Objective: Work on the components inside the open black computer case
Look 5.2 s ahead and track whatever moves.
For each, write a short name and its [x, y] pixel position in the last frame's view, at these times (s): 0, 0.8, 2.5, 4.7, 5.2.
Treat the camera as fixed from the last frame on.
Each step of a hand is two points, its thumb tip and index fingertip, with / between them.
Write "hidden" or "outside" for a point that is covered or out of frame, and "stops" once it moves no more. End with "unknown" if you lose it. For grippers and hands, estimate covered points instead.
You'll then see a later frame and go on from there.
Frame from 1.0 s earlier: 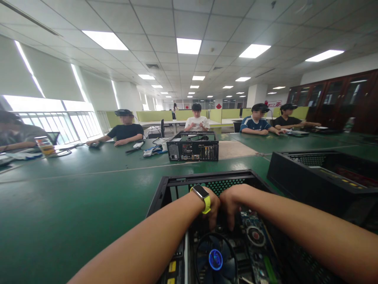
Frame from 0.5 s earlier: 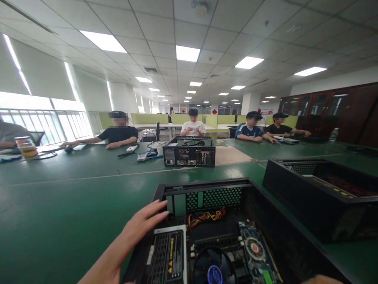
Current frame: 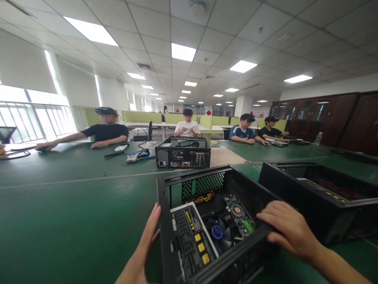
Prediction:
black computer case with blue-logo fan and green card: [216, 221] [226, 176] [247, 147] stops
black computer case with dark fan and red card: [322, 196] [322, 196] [317, 200] [254, 236] [254, 236]
left hand: [173, 261]/[160, 204] [222, 216]/[217, 190] [206, 224]/[205, 208] unknown
right hand: [269, 241]/[257, 217] [222, 204]/[214, 190] [286, 187]/[289, 180] [236, 214]/[234, 206] [230, 210]/[228, 210]

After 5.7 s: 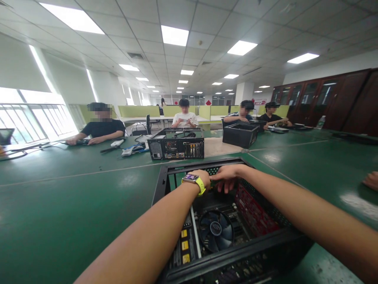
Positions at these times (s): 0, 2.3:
right hand: [208, 179]/[216, 188] [221, 222]/[219, 219]

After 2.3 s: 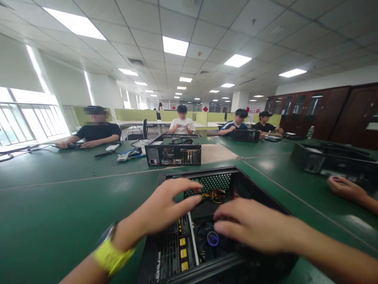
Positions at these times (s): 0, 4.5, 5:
black computer case with turquoise fan: [334, 163] [334, 163] [324, 212]

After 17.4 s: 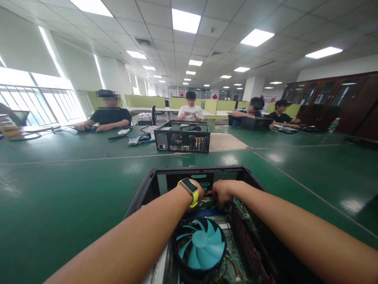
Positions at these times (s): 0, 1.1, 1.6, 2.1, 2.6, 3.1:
black computer case with turquoise fan: [204, 229] [204, 229] [223, 219] [242, 208] [264, 198] [265, 198]
left hand: [193, 212]/[195, 206] [201, 213]/[200, 204] unknown
right hand: [221, 215]/[218, 205] [215, 227]/[219, 220] unknown

